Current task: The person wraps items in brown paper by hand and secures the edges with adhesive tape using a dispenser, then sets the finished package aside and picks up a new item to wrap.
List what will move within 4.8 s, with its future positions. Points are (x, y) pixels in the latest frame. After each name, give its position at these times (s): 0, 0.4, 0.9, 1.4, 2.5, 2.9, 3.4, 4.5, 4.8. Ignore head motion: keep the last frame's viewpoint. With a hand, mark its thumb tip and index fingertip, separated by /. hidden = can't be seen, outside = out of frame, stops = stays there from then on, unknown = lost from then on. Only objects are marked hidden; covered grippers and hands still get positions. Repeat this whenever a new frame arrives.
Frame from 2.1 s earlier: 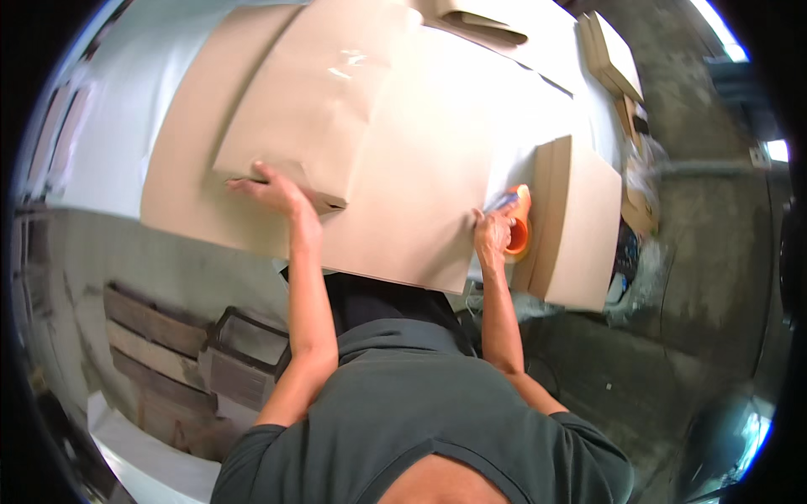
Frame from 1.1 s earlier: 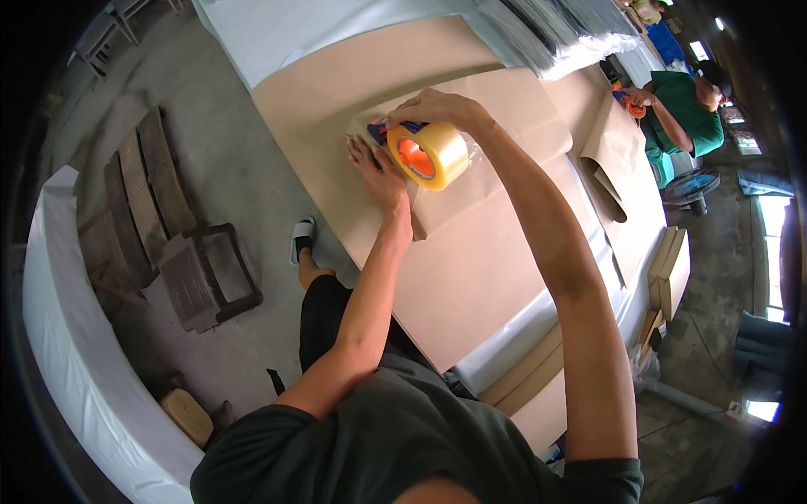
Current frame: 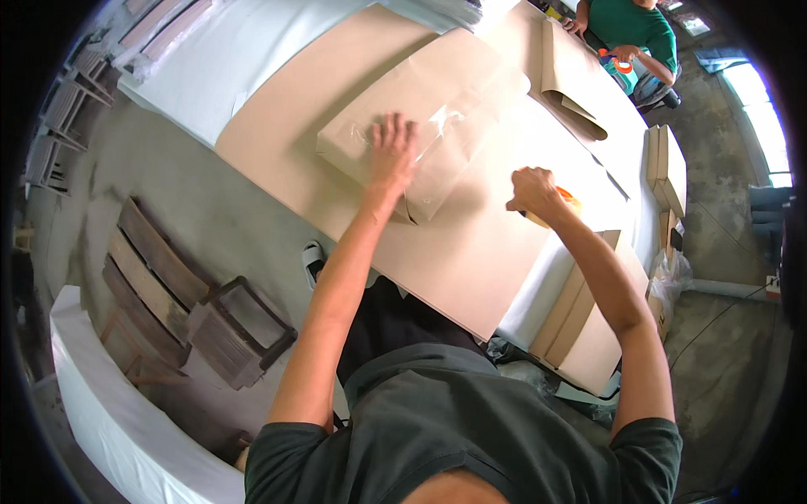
brown paper-wrapped package: (422, 120) (429, 113) (438, 111) (491, 38) (482, 32) (511, 11) (499, 25) outside outside
orange tape dispenser: (555, 205) (524, 209) stops
left hand: (408, 146)/(411, 116) (370, 121)/(379, 102) (403, 65)/(411, 65) (360, 24)/(385, 33) (369, 14)/(420, 8) outside (378, 13)/(428, 6) outside outside
right hand: (514, 210)/(518, 190) (502, 227)/(518, 191) (506, 142)/(500, 146) (514, 134)/(534, 135) (545, 93)/(528, 69) (549, 79)/(548, 71) outside outside outside

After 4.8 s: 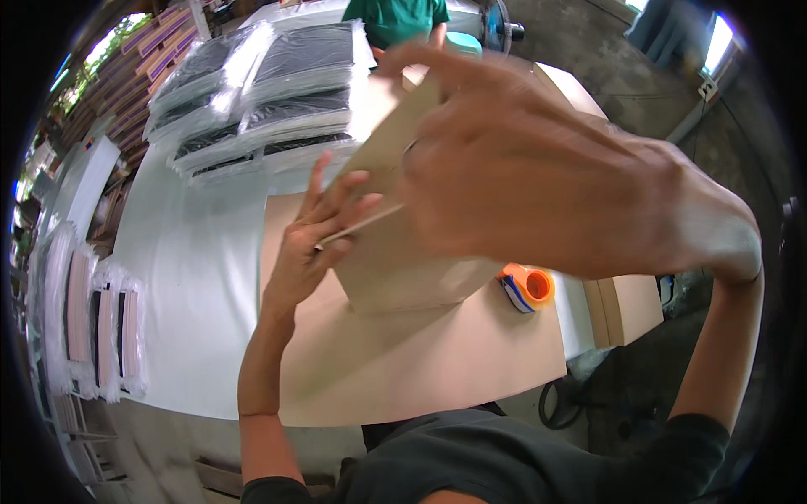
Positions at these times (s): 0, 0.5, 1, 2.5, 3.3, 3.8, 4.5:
brown paper-wrapped package: (391, 233) (445, 203) (432, 199) (383, 295) (394, 300) stops
left hand: (366, 239)/(381, 205) (336, 239)/(347, 206) (330, 246)/(320, 175) (370, 218)/(367, 191) (391, 344)/(395, 314) (387, 355)/(396, 324) (343, 336)/(355, 342)
right hand: (499, 196)/(496, 173) (536, 205)/(540, 190) (541, 234)/(521, 231) (368, 318)/(358, 288) (394, 362)/(399, 320) (396, 355)/(401, 320) (437, 342)/(434, 346)

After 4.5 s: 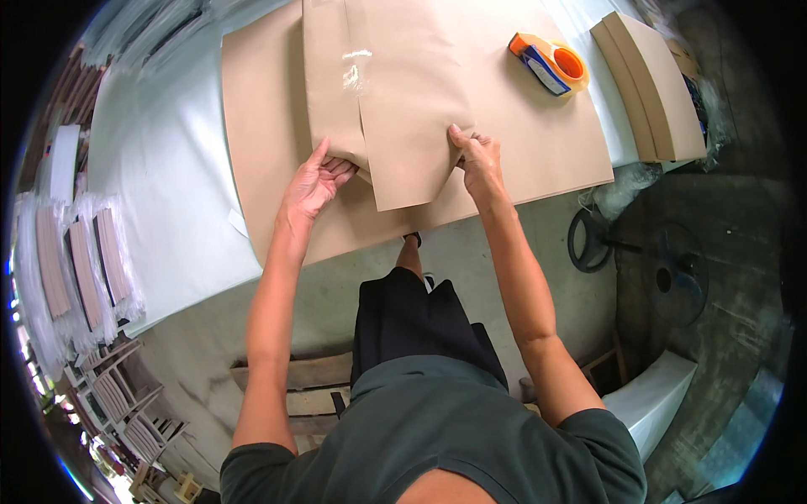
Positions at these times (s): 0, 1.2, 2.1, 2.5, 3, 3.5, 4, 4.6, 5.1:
brown paper-wrapped package: (385, 82) (383, 84) (382, 73) stops
left hand: (326, 137)/(343, 144) (373, 174)/(400, 172) (393, 125)/(402, 90) (386, 151)/(399, 102) (379, 149)/(401, 103) (375, 143)/(402, 93) (374, 141)/(402, 91) (368, 143)/(399, 92) (359, 148)/(385, 97)
right hand: (451, 124)/(447, 135) (442, 131)/(444, 136) (398, 151)/(399, 105) (403, 151)/(400, 103) (427, 144)/(414, 99) (440, 131)/(435, 89) (402, 168)/(393, 157) (393, 180)/(384, 150) (381, 175)/(369, 160)

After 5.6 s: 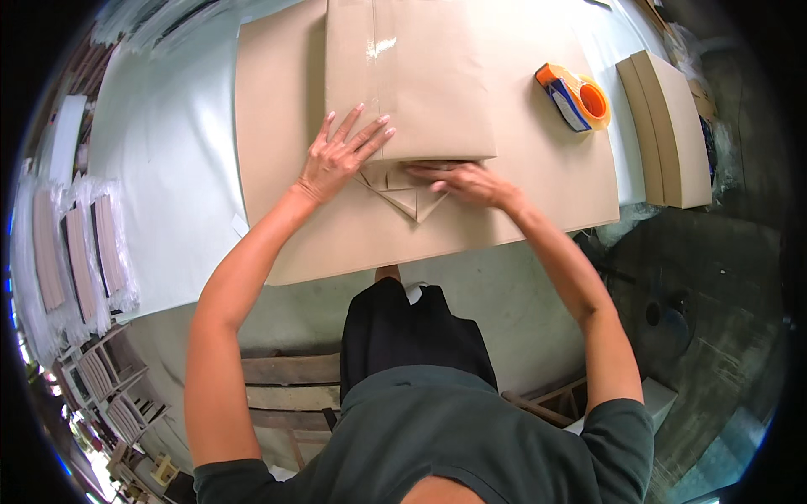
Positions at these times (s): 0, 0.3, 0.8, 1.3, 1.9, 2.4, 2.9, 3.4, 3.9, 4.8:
orange tape dispenser: (575, 98) (575, 98) (575, 98) (575, 98) (575, 98) (575, 98) (575, 98) (575, 98) (575, 98) (482, 65)
left hand: (360, 155)/(397, 128) (380, 164)/(419, 121) (380, 159)/(420, 118) (385, 160)/(423, 118) (383, 157)/(421, 116) (374, 179)/(397, 121) (399, 172)/(405, 120) (413, 144)/(403, 116) (423, 148)/(365, 154) (388, 144)/(361, 167)
right hand: (422, 198)/(402, 177) (439, 198)/(418, 174) (395, 248)/(389, 192) (451, 199)/(434, 170) (437, 197)/(425, 189) (431, 167)/(425, 155) (432, 153)/(431, 147) (417, 143)/(429, 120) (408, 129)/(410, 113) (486, 99)/(431, 31)

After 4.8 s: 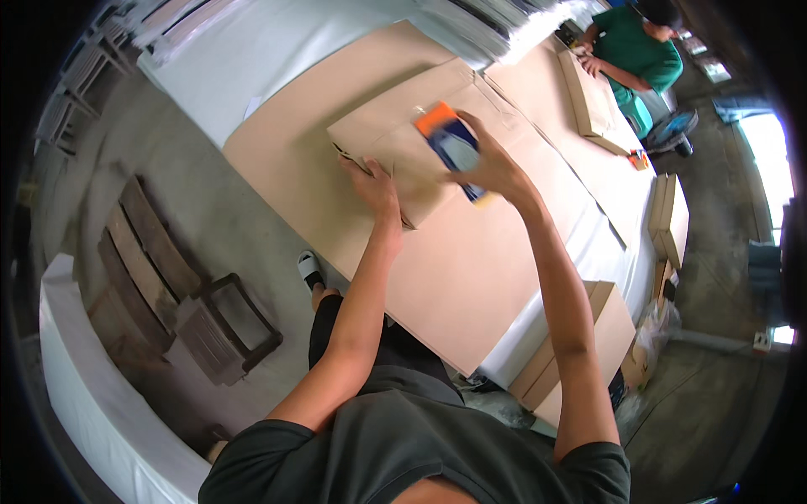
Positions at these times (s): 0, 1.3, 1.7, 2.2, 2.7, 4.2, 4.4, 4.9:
brown paper-wrapped package: (416, 139) (421, 138) (409, 125) (431, 136) (432, 136) (380, 162) (338, 175) (431, 219)
orange tape dispenser: (456, 151) (478, 232) (453, 199) (524, 246) (516, 258) stops
left hand: (364, 155)/(337, 155) (351, 157)/(335, 151) (375, 153)/(345, 154) (362, 112)/(331, 93) (358, 117)/(361, 109) (363, 84)/(368, 91) (345, 88)/(354, 99) (413, 77)/(425, 103)
right hand: (440, 178)/(455, 113) (445, 225)/(441, 206) (441, 230)/(436, 207) (492, 254)/(506, 221) (436, 201)/(463, 189) (509, 221)/(493, 181) (477, 205)/(445, 191) (554, 223)/(524, 220)

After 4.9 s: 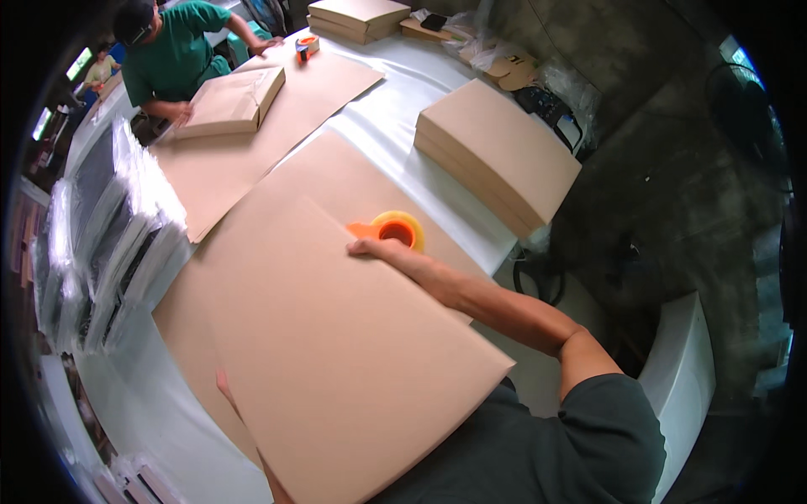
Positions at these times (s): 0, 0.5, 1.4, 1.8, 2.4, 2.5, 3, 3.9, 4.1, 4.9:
brown paper-wrapped package: (347, 359) (523, 135) (500, 126) (500, 126) (500, 126) (500, 126) (500, 126) hidden hidden hidden
orange tape dispenser: (392, 232) (392, 232) (387, 243) (389, 228) (525, 99) (526, 96) hidden hidden hidden hidden
left hand: (219, 368)/(238, 344) (467, 141)/(451, 134) (475, 331)/(455, 296) (410, 361)/(401, 338) (433, 355)/(413, 332) (426, 370)/(395, 351) unknown
right hand: (349, 245)/(347, 263) (542, 88)/(523, 95) (413, 262)/(394, 237) (404, 241)/(399, 223) (529, 103)/(534, 86) (519, 103)/(526, 85) (254, 331)/(235, 329) (167, 488)/(158, 491) outside unknown

